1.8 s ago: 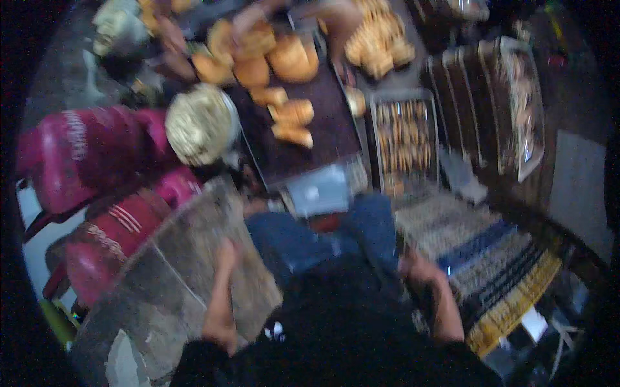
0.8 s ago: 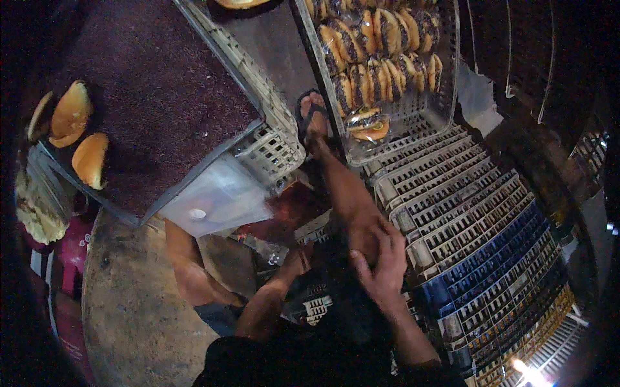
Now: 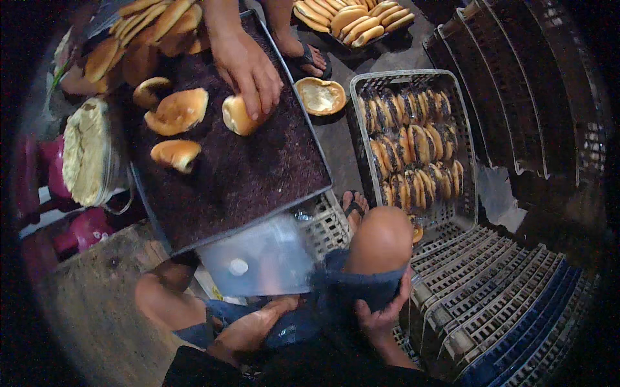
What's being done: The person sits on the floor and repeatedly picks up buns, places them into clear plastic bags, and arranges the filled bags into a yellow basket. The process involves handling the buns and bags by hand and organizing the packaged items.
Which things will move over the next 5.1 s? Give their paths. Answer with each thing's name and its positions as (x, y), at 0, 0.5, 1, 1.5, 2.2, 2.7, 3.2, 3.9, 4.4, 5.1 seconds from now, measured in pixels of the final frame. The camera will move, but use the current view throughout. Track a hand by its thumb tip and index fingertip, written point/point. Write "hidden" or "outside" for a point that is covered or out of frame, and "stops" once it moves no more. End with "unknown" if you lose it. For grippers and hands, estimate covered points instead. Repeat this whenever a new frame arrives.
folded filled bun: (242, 114) (242, 114) (242, 114) (242, 114) (242, 114) (257, 109) (263, 111) (271, 200) (197, 209) (450, 219)
clear plastic bag: hidden hidden (260, 250) (178, 178) (135, 243) (117, 192) (109, 207) (149, 195) (192, 220) (450, 224)
left hand: (296, 301)/(295, 294) (290, 282)/(276, 281) (272, 256)/(260, 256) (147, 198)/(169, 190) (105, 245)/(120, 243) (82, 231)/(99, 213) (80, 246)/(91, 214) (94, 230)/(114, 201) (156, 245)/(166, 186) (250, 251)/(234, 261)
right hand: (356, 299)/(407, 271) (379, 358)/(395, 323) (218, 185)/(241, 100) (204, 186)/(209, 185) (153, 246)/(171, 234) (279, 106)/(270, 85) (274, 119)/(289, 100) (294, 193)/(304, 117) (218, 232)/(238, 147) (453, 213)/(475, 211)

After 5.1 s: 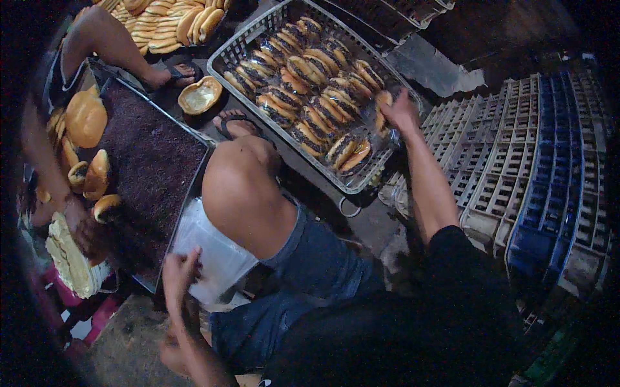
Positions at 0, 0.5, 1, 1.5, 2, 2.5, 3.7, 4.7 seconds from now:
folded filled bun: (107, 207) (107, 207) (107, 207) (107, 207) (111, 202) (133, 178) (115, 181) (115, 181)
folded filled bun: (97, 174) (97, 174) (97, 174) (97, 174) (97, 174) (97, 174) (92, 207) (104, 208)
folded filled bun: hidden (101, 230) (101, 230) (101, 230) (101, 230) (101, 230) (101, 230) (95, 242)
clear plastic bag: hidden hidden (163, 264) (118, 272) (90, 283) (88, 300) (97, 300) (95, 303)
left hand: (198, 249)/(196, 267) (215, 263)/(215, 278) (185, 254)/(186, 263) (98, 284)/(109, 281) (88, 323)/(86, 305) (88, 330)/(85, 306) (92, 331)/(91, 319) (92, 337)/(89, 322)
right hand: (378, 104)/(403, 89) (373, 98)/(385, 98) (164, 262)/(160, 247) (107, 243)/(115, 229) (118, 199)/(113, 185) (153, 164)/(151, 141) (104, 188)/(93, 181) (98, 233)/(91, 216)

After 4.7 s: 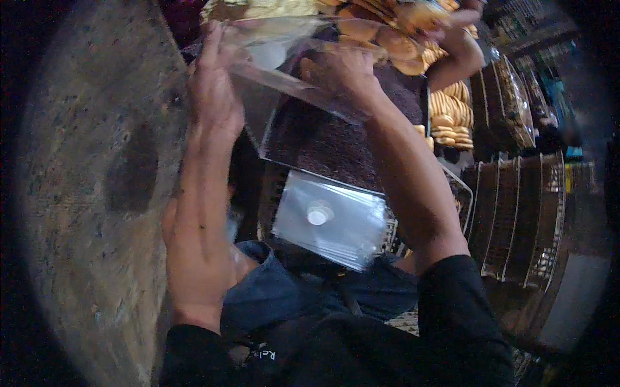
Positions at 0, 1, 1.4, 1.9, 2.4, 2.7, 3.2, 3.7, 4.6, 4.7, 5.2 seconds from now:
folded filled bun: (361, 49) (361, 49) (361, 49) (361, 50) (376, 52) (340, 97) (286, 132) stops
folded filled bun: (318, 70) (422, 135) (399, 147) stops
folded filled bun: hidden (390, 94) (390, 94) (390, 94) (390, 94) (390, 94) (390, 94) (364, 83) (427, 160) (424, 157) (414, 149)
clear plastic bag: (291, 68) (320, 90) (289, 74) (280, 87) (297, 84) (285, 71) (282, 88) (286, 81) (345, 118) (378, 129) (405, 148)
left hand: (214, 27)/(235, 30) (256, 36)/(272, 41) (214, 36)/(237, 42) (191, 37)/(205, 65) (205, 29)/(227, 43) (198, 25)/(223, 31) (206, 45)/(225, 55) (222, 30)/(244, 40) (302, 60)/(302, 62) (332, 87)/(331, 74) (357, 137)/(380, 137)
right hand: (317, 70)/(329, 60) (413, 146)/(440, 137) (388, 75)/(405, 59) (330, 53)/(335, 46) (382, 65)/(391, 65) (350, 102)/(369, 93) (352, 106)/(358, 105) (359, 89)/(366, 77) (460, 162)/(450, 149) (455, 166)/(447, 152) (426, 190)/(437, 190)

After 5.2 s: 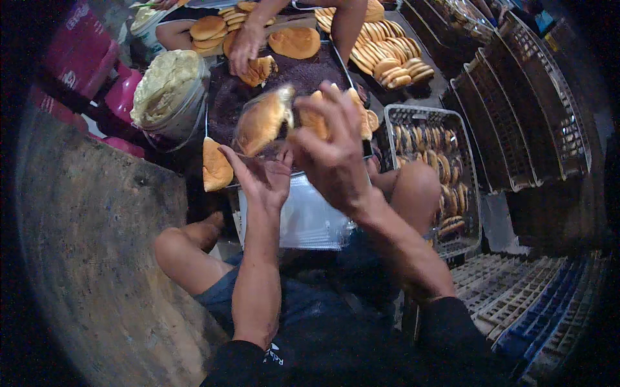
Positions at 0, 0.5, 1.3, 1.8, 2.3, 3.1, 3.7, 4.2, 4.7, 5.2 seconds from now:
yellow plastic basket: hidden hidden hidden hidden hidden (473, 151) (451, 179) (446, 162) stops
folded filled bun: (263, 121) (468, 169) hidden hidden hidden hidden hidden hidden hidden hidden
round open bun half: (371, 120) (371, 120) (371, 120) (371, 120) (371, 120) (371, 120) (371, 120) (371, 120) (359, 125) (384, 65)
clear plastic bag: (265, 124) (464, 170) hidden hidden hidden hidden hidden hidden hidden hidden
clear plastic bag: hidden hidden hidden hidden hidden (294, 206) (301, 202) (222, 120) (205, 120) (210, 117)
left hand: (232, 142)/(264, 127) (331, 147)/(311, 156) (287, 165)/(270, 175) (282, 164)/(277, 174) (299, 160)/(300, 150) (301, 217)/(277, 220) (296, 211)/(279, 223) (238, 121)/(236, 140) (215, 125)/(217, 141) (226, 121)/(226, 136)
right hand: (293, 145)/(303, 138) (472, 159)/(486, 162) unknown

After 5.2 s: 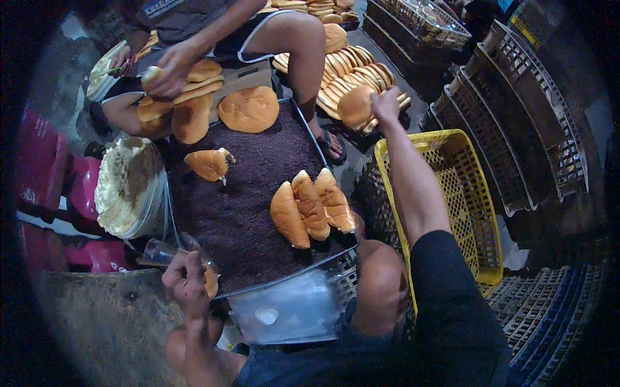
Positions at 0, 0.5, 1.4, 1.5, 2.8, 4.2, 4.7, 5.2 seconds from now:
folded filled bun: hidden (222, 207) (222, 207) (222, 207) (249, 209) (395, 165) (396, 203) hidden
round open bun half: (356, 106) (348, 91) stops
clear plastic bag: (174, 253) (198, 264) (119, 279) (116, 282) (160, 286) (394, 165) (396, 205) hidden
clear plastic bag: hidden hidden hidden hidden hidden hidden (302, 310) (231, 278)
left hand: (192, 253)/(198, 268) (236, 267)/(230, 275) (117, 284)/(129, 286) (121, 287)/(133, 291) (116, 278)/(137, 272) (310, 287)/(289, 289) (318, 308)/(301, 314) (190, 261)/(201, 259)
right hand: (369, 96)/(385, 91) (235, 268)/(236, 256) (256, 183)/(266, 163) (268, 168)/(280, 150) (260, 182)/(270, 174) (390, 181)/(411, 148) (355, 266)/(359, 237) (283, 269)/(285, 262)

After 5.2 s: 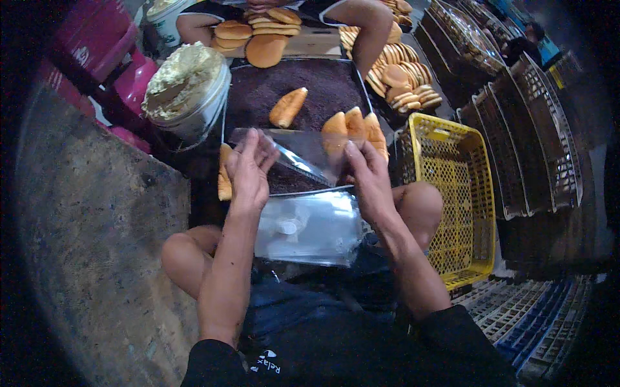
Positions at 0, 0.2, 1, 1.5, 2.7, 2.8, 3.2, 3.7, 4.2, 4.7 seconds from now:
folded filled bun: (288, 107) (288, 107) (320, 144) (345, 144) (290, 130) (323, 125) (440, 130) (436, 138) (428, 150) hidden
folded filled bun: hidden hidden (302, 112) (302, 112) (302, 112) (302, 112) (302, 112) (302, 112) (302, 112) (288, 104)
clear plastic bag: (289, 155) (261, 137) (198, 118) (266, 134) (299, 131) (332, 122) (438, 135) (435, 141) (428, 152) hidden
clear plastic bag: hidden hidden hidden hidden hidden hidden hidden (312, 223) (302, 159) (218, 143)
left hand: (253, 134)/(261, 138) (224, 130)/(235, 135) (153, 137)/(175, 123) (205, 131)/(214, 129) (251, 144)/(280, 120) (273, 133)/(296, 117) (371, 171)/(348, 174) (328, 237)/(310, 242) (268, 150)/(280, 150) (176, 149)/(193, 153)
right hand: (344, 149)/(341, 151) (315, 135)/(309, 146) (327, 132)/(338, 125) (380, 123)/(386, 104) (335, 156)/(342, 138) (362, 153)/(373, 124) (441, 139)/(454, 131) (406, 154)/(411, 142) (343, 167)/(341, 169) (308, 109)/(298, 93)

